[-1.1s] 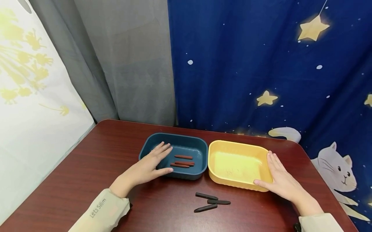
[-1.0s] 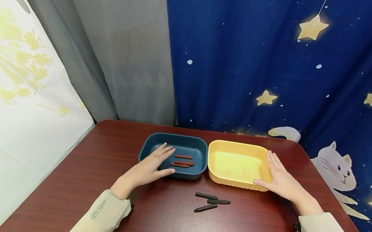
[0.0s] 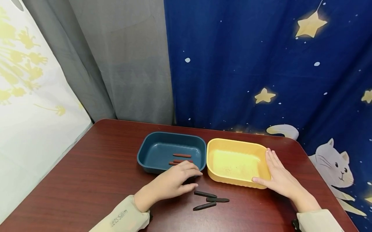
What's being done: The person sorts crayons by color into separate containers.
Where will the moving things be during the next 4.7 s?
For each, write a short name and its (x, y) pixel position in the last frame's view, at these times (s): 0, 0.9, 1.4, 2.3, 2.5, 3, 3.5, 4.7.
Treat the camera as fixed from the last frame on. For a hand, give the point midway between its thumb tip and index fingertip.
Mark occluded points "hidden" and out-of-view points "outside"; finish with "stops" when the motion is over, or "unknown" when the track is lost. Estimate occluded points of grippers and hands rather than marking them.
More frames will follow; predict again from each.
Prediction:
black crayon: (205, 195) (207, 195) (207, 196) (213, 194) (217, 193) (221, 185) (230, 174) (230, 171)
left hand: (197, 181) (205, 196) (201, 199) (208, 196) (211, 194) (217, 185) (226, 175) (223, 170)

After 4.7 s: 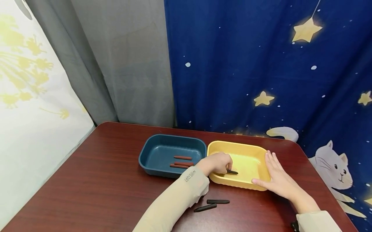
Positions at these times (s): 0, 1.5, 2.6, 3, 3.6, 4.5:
black crayon: (205, 208) (205, 208) (209, 208) (209, 208) (211, 202) (225, 186)
left hand: (224, 172) (226, 184) (202, 211) (200, 209) (202, 203) (218, 187)

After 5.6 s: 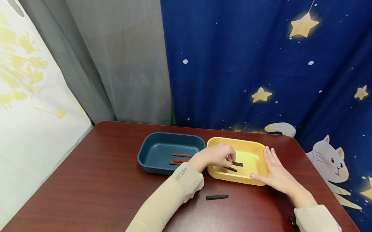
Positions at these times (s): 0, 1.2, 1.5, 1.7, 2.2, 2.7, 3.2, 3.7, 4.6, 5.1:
black crayon: (217, 197) (217, 197) (217, 197) (217, 197) (217, 197) (217, 197) (221, 197) (221, 197) (229, 197) (232, 189)
left hand: (229, 165) (230, 167) (233, 167) (232, 169) (227, 178) (220, 191) (214, 201) (213, 199) (222, 200) (225, 190)

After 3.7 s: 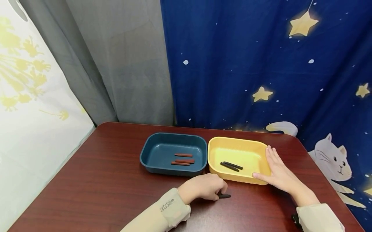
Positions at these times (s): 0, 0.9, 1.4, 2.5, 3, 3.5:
black crayon: (223, 196) (231, 196) (234, 188) (238, 163) (237, 161) (233, 162)
left hand: (215, 198) (224, 199) (227, 189) (232, 163) (231, 161) (227, 162)

